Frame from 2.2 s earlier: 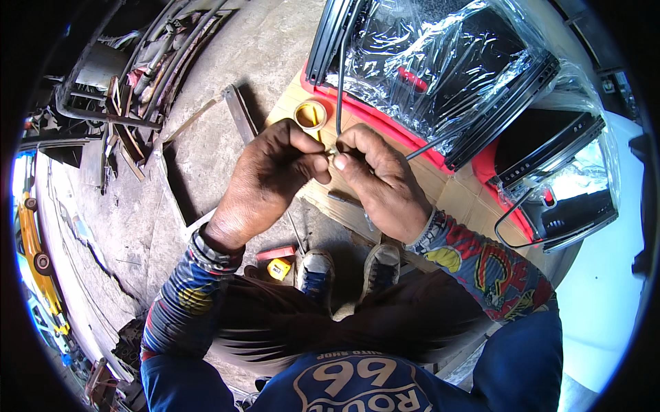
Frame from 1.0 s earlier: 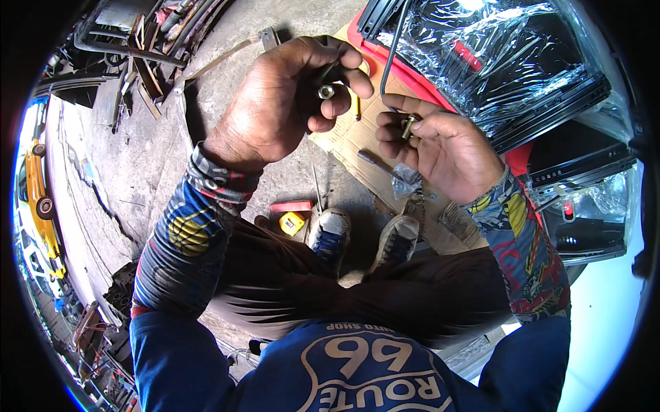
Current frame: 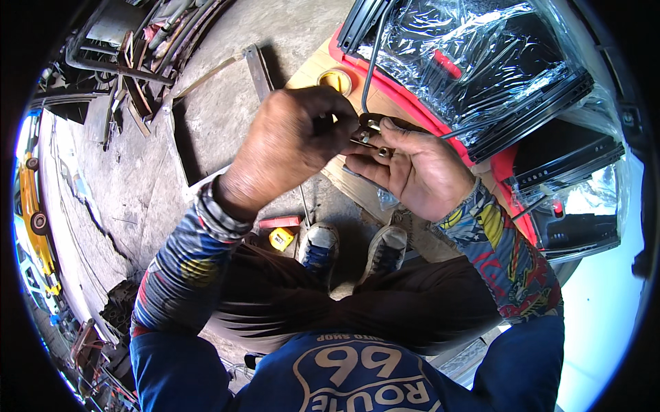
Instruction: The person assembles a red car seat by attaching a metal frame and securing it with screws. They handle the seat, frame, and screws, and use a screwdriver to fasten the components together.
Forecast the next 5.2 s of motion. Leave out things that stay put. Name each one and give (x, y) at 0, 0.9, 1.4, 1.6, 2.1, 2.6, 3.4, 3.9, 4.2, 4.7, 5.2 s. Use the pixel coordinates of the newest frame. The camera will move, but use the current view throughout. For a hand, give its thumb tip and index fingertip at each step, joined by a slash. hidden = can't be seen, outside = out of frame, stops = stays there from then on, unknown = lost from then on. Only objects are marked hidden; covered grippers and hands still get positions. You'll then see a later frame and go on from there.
handful of brass bolts and nuts: (373, 144) (372, 145) (368, 161) (370, 174) hidden hidden (382, 141) (342, 139) (317, 139) (323, 137) hidden
brass bolt: (372, 125) (364, 130) (362, 137) (362, 135) hidden hidden (390, 108) (417, 103) (410, 112) hidden hidden
left hand: (343, 128)/(342, 120) (353, 121)/(348, 115) (352, 141)/(357, 129) (349, 143)/(360, 127) (365, 128)/(370, 113) (365, 139)/(369, 110) (371, 154)/(371, 129) (352, 119)/(344, 117) (349, 104)/(355, 119) (327, 105)/(349, 110) (375, 79)/(374, 95)
right hand: (382, 123)/(355, 123) (379, 127)/(356, 125) (372, 136)/(350, 145) (373, 135)/(356, 145) (377, 125)/(365, 144) (373, 126)/(364, 146) (400, 109)/(378, 108) (423, 108)/(399, 93) (413, 113)/(382, 97) (319, 163)/(345, 85) (457, 162)/(449, 165)

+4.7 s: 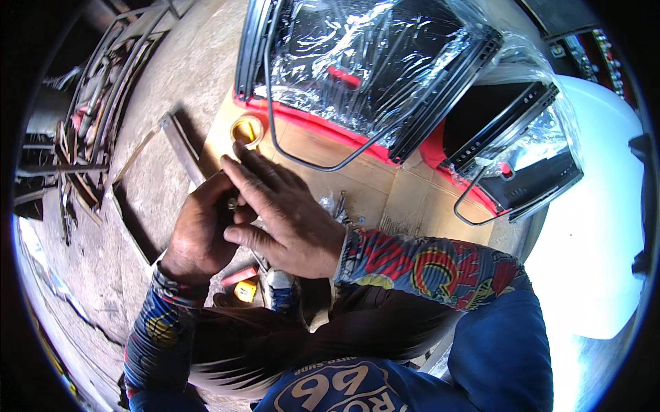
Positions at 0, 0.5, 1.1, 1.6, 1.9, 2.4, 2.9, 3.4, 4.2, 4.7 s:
red car seat with black rails in plastic wrap: (363, 54) (363, 54) (363, 54) (363, 54) (363, 54) (349, 55) (360, 47) (348, 66) (343, 98) (339, 102)
left hand: (226, 173)/(247, 169) (264, 130)/(268, 145) (345, 94)/(351, 103) (344, 88)/(347, 98) (359, 147)/(363, 154) (381, 166)/(380, 170) (351, 84)/(351, 91) outside outside outside
right hand: (231, 233)/(230, 154) (384, 167)/(377, 172) (405, 161)/(395, 156) (432, 152)/(424, 160) (505, 67)/(502, 72) (494, 44)/(500, 35) (481, 62)/(494, 40) (542, 39)/(530, 32) (487, 28)/(480, 18) (490, 31)/(483, 22)

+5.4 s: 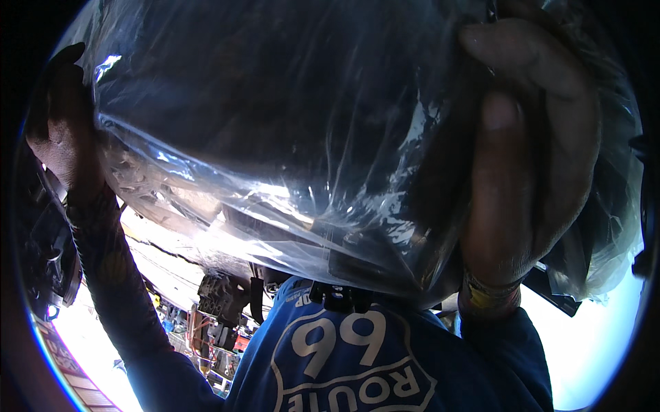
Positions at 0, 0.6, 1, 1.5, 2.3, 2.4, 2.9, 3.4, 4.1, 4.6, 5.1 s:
red car seat with black rails in plastic wrap: (289, 124) (348, 105) (341, 102) (345, 111) (240, 58) (211, 52) (149, 41) (139, 38) (266, 6) (272, 53) (275, 72)
left hand: (77, 71)/(78, 61) (64, 70)/(81, 52) (63, 68)/(80, 49) (62, 70)/(80, 55) (66, 93)/(70, 77) (64, 96)/(68, 82) (58, 93)/(63, 81) (62, 79)/(70, 71) (76, 70)/(85, 52) (99, 172)/(112, 156) (270, 172)/(273, 170)
right hand: (510, 108)/(494, 40) (515, 77)/(508, 39) (512, 87)/(517, 42) (517, 77)/(528, 47) (390, 56)/(397, 8) (390, 48)/outside (466, 15)/outside (475, 32)/outside (464, 37)/(464, 8) (496, 141)/(524, 102) (383, 220)/(416, 155)

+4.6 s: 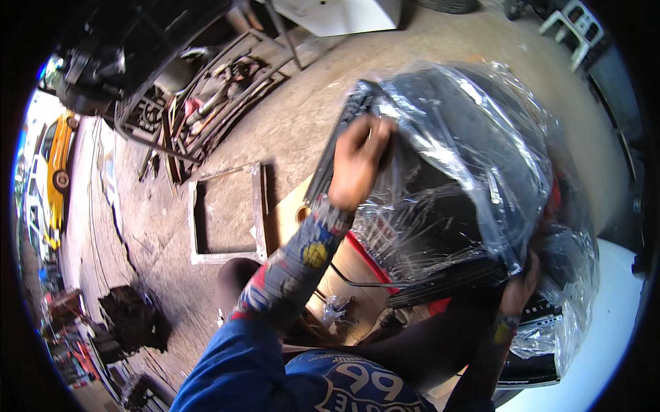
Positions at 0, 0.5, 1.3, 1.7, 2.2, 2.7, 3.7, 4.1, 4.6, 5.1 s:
red car seat with black rails in plastic wrap: (438, 191) (407, 201) (392, 211) (435, 198) (552, 165) (583, 211) (402, 183) (419, 203) (432, 198) (439, 159)
left hand: (379, 131)/(387, 139) (312, 261)/(312, 261) (322, 226)/(324, 244) (309, 213)/(312, 234) (338, 73)/(350, 113) (352, 71)/(364, 85) (299, 165)/(292, 176) (313, 193)/(321, 196) (311, 254)/(304, 252) (344, 283)/(342, 279)
right hand: (516, 263)/(528, 249) (460, 294)/(476, 272) (422, 299)/(442, 282) (474, 300)/(490, 285) (579, 279)/(606, 254) (602, 252)/(616, 247) (463, 254)/(471, 240) (467, 260)/(471, 250) (460, 260)/(465, 254) (363, 300)/(360, 294)

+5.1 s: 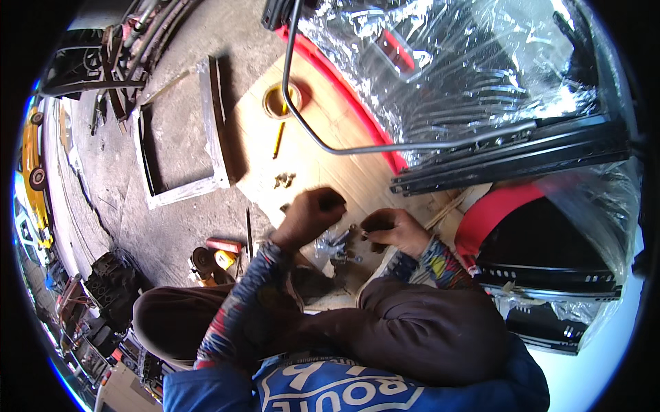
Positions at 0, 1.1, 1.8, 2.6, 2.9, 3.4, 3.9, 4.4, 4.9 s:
left hand: (339, 209)/(337, 202) (349, 213)/(351, 205) (334, 205)/(327, 200) (328, 58)/(330, 59) unknown
right hand: (369, 233)/(363, 224) (351, 213)/(351, 205) (354, 213)/(361, 203) (558, 172)/(566, 169) (569, 173)/(579, 167) (587, 157)/(590, 160) (589, 154)/(604, 149) (570, 202)/(575, 197) (359, 210)/(367, 159)

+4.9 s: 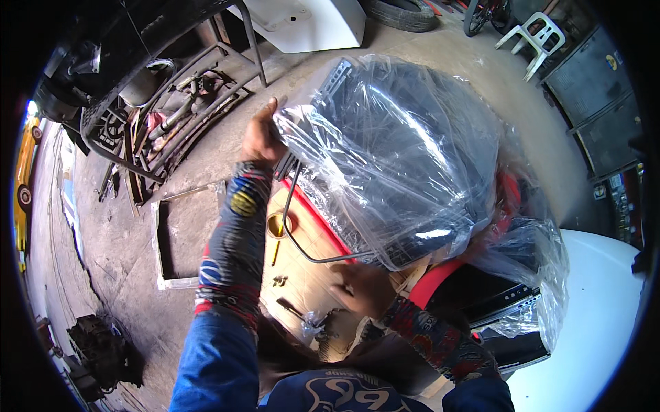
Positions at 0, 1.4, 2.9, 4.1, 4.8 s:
red car seat with black rails in plastic wrap: (392, 170) (371, 171) (410, 181) (330, 177) (314, 179)
left hand: (274, 105)/(288, 104) (356, 274)/(352, 246) (485, 285)/(457, 293) (221, 284)/(253, 274) (185, 237)/(201, 238)
right hand: (335, 286)/(338, 261) (479, 225)/(469, 223) (537, 172)/(520, 174) (289, 30)/(316, 58) (405, 151)/(402, 157)

